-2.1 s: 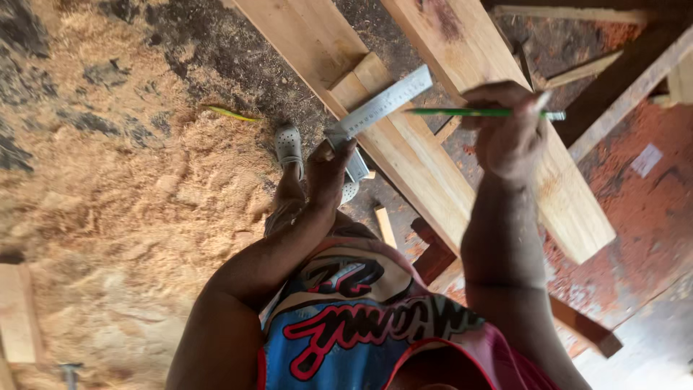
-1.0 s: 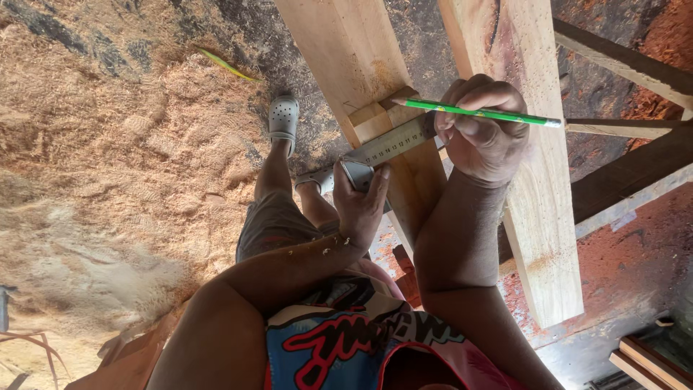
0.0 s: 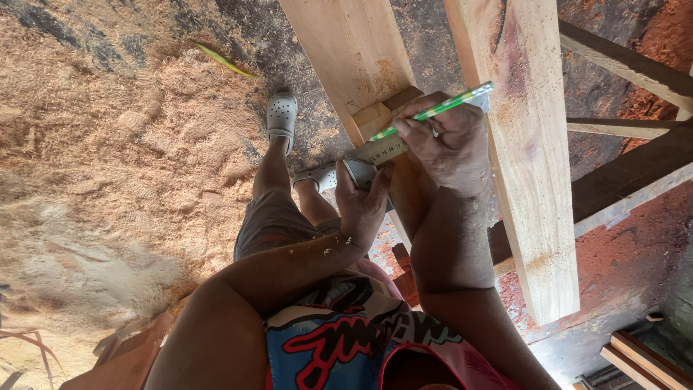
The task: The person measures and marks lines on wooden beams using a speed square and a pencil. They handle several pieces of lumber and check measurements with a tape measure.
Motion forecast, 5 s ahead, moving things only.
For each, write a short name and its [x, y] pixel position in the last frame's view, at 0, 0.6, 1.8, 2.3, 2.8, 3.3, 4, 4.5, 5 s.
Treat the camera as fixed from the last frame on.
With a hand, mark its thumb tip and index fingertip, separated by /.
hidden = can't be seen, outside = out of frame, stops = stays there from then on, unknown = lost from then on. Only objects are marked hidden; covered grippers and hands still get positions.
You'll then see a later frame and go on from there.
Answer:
metal try square: [384, 148] [383, 151] [385, 150] [389, 144] [392, 164] [475, 303] [384, 388] [322, 376] [334, 378]
green pencil: [431, 112] [430, 108] [460, 99] [505, 89] [607, 122] [470, 343] outside outside outside
short wooden beam: [420, 184] [420, 184] [420, 184] [420, 184] [420, 184] [420, 184] [437, 218] [450, 215] [450, 209]
short wooden beam: [403, 193] [403, 193] [403, 193] [403, 193] [403, 193] [403, 193] [422, 243] [431, 249] [432, 252]
left hand: [390, 168]/[373, 162] [389, 169]/[374, 161] [390, 169]/[371, 160] [386, 169]/[368, 161] [371, 200]/[362, 190] [418, 339]/[494, 377] [409, 276]/[485, 272] [414, 278]/[483, 278] [414, 264]/[482, 271]
right hand: [401, 126]/[404, 118] [404, 111]/[406, 119] [436, 99]/[435, 106] [475, 93]/[476, 98] [619, 116]/[586, 107] [451, 363]/[436, 325] outside/[353, 388] [305, 379]/[302, 374] [316, 383]/[315, 379]

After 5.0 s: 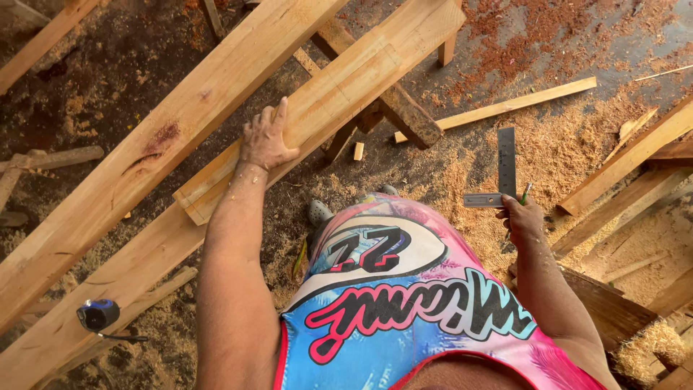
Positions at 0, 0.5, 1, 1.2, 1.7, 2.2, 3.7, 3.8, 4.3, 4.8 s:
metal try square: [505, 175] [509, 171] [510, 162] [517, 144] [459, 89] [374, 39] [371, 27] [371, 29] [369, 28] [290, 91]
green pencil: [525, 195] [532, 191] [531, 184] [534, 171] [486, 120] [413, 57] [420, 20] [426, 22] [443, 34] [376, 30]
short wooden beam: [279, 117] [268, 112] [284, 143] [284, 142] [289, 133] [286, 148] [279, 152] stops
left hand: [295, 154]/[281, 97] [297, 148]/[273, 96] [298, 156]/[294, 134] [302, 160]/[294, 132] [302, 142]/[277, 111] [399, 98]/[374, 40] [391, 83]/[392, 43] [390, 84]/[391, 45] [393, 81]/[388, 43] [300, 118]/[286, 115]
right hand: [507, 197]/[505, 198] [513, 194]/[511, 198] [513, 185]/[510, 187] [517, 168]/[514, 169] [465, 119]/[458, 118] [397, 66]/[396, 75] [413, 23]/[406, 19] [416, 23]/[410, 20] [432, 36]/[425, 39] [372, 39]/[362, 49]

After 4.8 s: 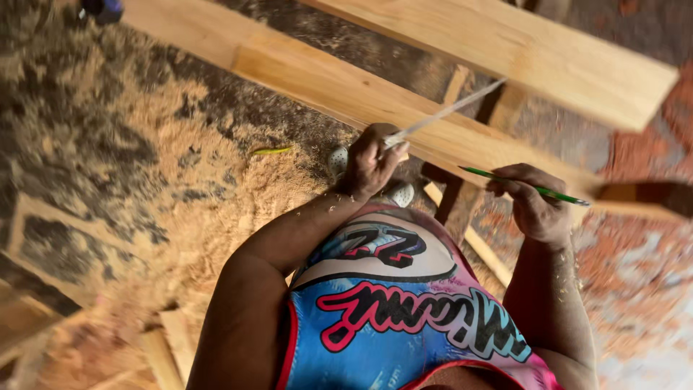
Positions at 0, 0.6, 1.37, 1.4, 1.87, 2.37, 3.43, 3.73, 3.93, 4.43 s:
metal try square: [428, 120] [265, 80] [260, 71] [260, 72] [255, 71] [260, 74] [273, 61] [268, 65] [257, 66] [469, 139]
green pencil: [524, 185] outside outside outside [240, 4] [238, 17] outside [396, 37] [519, 89] [458, 184]
left hand: [404, 142]/[401, 128] [258, 100]/[263, 97] [269, 76]/[262, 84] [269, 76]/[262, 85] [262, 75]/[257, 84] [267, 77]/[260, 84] [276, 76]/[269, 84] [270, 79]/[261, 82] [270, 95]/[257, 89] [438, 181]/[467, 152]
right hand: [513, 184]/[499, 178] [210, 17]/[204, 19] [221, 21]/[220, 19] [221, 21]/[220, 20] [234, 31]/[233, 28] [227, 41]/[234, 42] outside unknown

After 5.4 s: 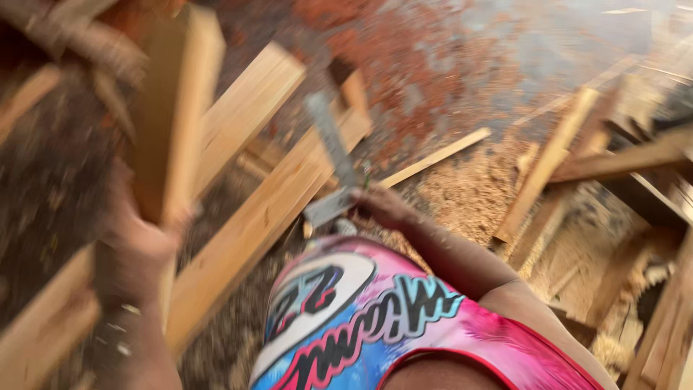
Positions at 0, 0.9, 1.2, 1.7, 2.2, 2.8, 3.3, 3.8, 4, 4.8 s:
metal try square: [338, 163] [291, 119] [306, 118] [314, 123] [280, 176] [271, 159] [270, 156] [264, 154] [264, 155] [294, 150]
green pencil: hidden [314, 138] [327, 136] [335, 137] [311, 177] [349, 158] [348, 140] [309, 149] [308, 149] [334, 153]
short wooden beam: [173, 163] [176, 306] [208, 276] [223, 268] [224, 257] [225, 259] [225, 259] [225, 259] [225, 259] [219, 257]
left hand: [187, 213]/[133, 188] [137, 317]/[129, 311] [163, 294]/[185, 285] [243, 261]/[206, 235] [260, 232]/[220, 207] [301, 200]/[288, 166] [302, 197]/[289, 165] [309, 194]/[289, 165] [307, 193]/[289, 165] [241, 275]/[208, 241]
right hand: [354, 190]/[348, 202] [302, 140]/[291, 144] [314, 139]/[306, 141] [323, 147]/[320, 152] [306, 191]/[313, 201] [335, 150]/[335, 170] [333, 142]/[328, 148] [299, 153]/[292, 148] [299, 152]/[293, 150] [315, 167]/[313, 176]

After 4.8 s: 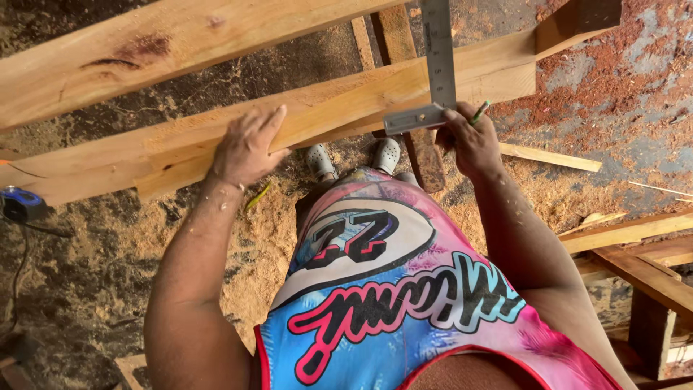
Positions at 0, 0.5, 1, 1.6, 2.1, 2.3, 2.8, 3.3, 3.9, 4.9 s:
metal try square: [441, 76] [328, 93] [334, 93] [332, 91] [330, 89] [330, 88] [330, 88] [336, 90] [363, 82] [362, 81]
green pencil: [478, 115] [377, 126] [434, 143] [405, 131] [378, 120] [381, 120] [376, 119] [443, 124] [458, 126] [419, 118]
short wooden beam: [287, 125] [311, 118] stops
left hand: [297, 159]/[288, 104] [327, 169]/[330, 105] [332, 162]/[347, 126] [333, 164]/[347, 125] [333, 163]/[347, 124] [333, 163]/[346, 125] [334, 164]/[345, 124] [338, 162]/[351, 122] [358, 152]/[375, 113] [361, 150]/[375, 113]
right hand: [446, 113]/[434, 119] [355, 135]/[348, 141] [425, 126]/[410, 140] [390, 124]/[385, 120] [364, 120]/[362, 102] [365, 119]/[363, 102] [358, 119]/[359, 102] [428, 117]/[419, 114] [446, 116]/[437, 110] [403, 111]/[399, 109]

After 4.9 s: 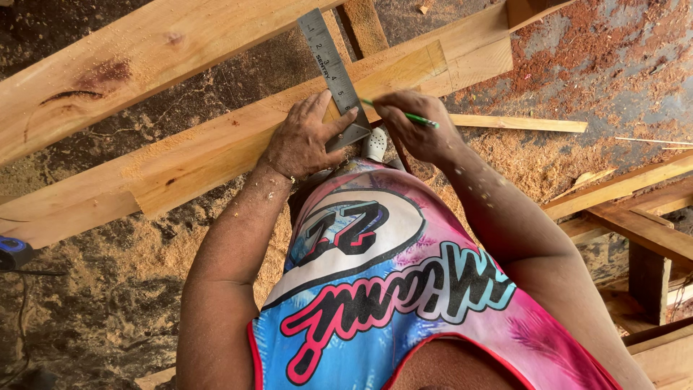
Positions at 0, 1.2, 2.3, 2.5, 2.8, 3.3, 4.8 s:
metal try square: [338, 81] [239, 145] [179, 159] [178, 159] [179, 160] [192, 151] [199, 145]
green pencil: [401, 114] [295, 166] [248, 193] [221, 188] [221, 189] [275, 180] [273, 175]
short wooden beam: [292, 126] [235, 153] [133, 194] stops
left hand: [347, 152]/[356, 112] [210, 192]/[174, 153] [201, 217]/[199, 182] [200, 216]/[199, 181] [203, 217]/[201, 182] [212, 206]/[213, 174] [216, 201]/[215, 165]
right hand: [384, 110]/[379, 107] [275, 175]/[274, 184] [230, 192]/[235, 182] [206, 191]/[208, 174] [205, 191]/[207, 181] [261, 174]/[259, 165] [253, 170]/[254, 162]

